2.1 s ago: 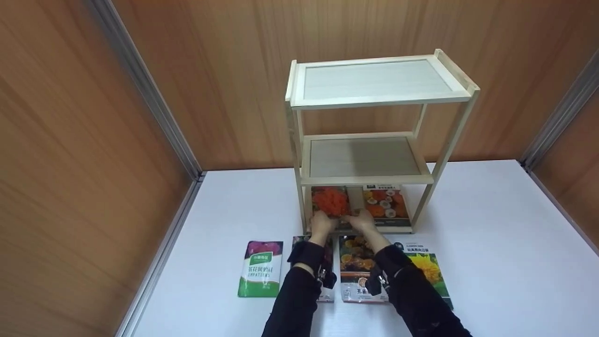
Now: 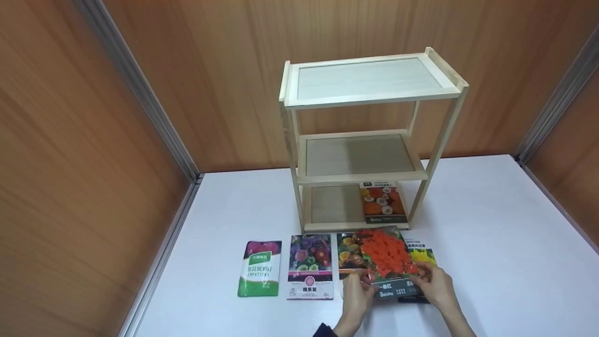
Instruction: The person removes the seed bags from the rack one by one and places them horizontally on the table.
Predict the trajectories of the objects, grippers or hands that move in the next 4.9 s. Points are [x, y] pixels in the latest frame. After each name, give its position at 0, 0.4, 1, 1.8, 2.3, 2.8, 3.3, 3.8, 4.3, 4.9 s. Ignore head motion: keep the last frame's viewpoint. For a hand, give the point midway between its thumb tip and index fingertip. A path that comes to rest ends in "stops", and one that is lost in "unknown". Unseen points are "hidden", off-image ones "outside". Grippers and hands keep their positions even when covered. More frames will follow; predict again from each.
red salvia flower seed bag: hidden [411, 268] [449, 269] [471, 270] stops

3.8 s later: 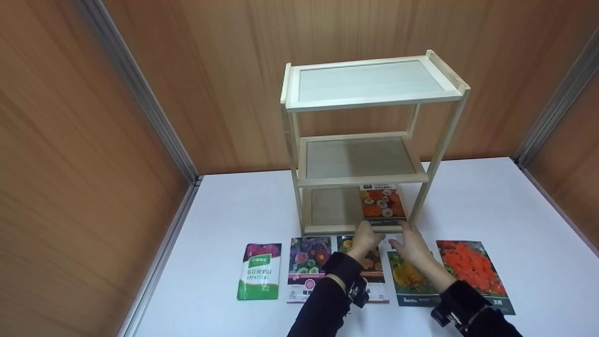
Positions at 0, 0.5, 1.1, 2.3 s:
right hand: [392, 230] [386, 216] [383, 209] unknown

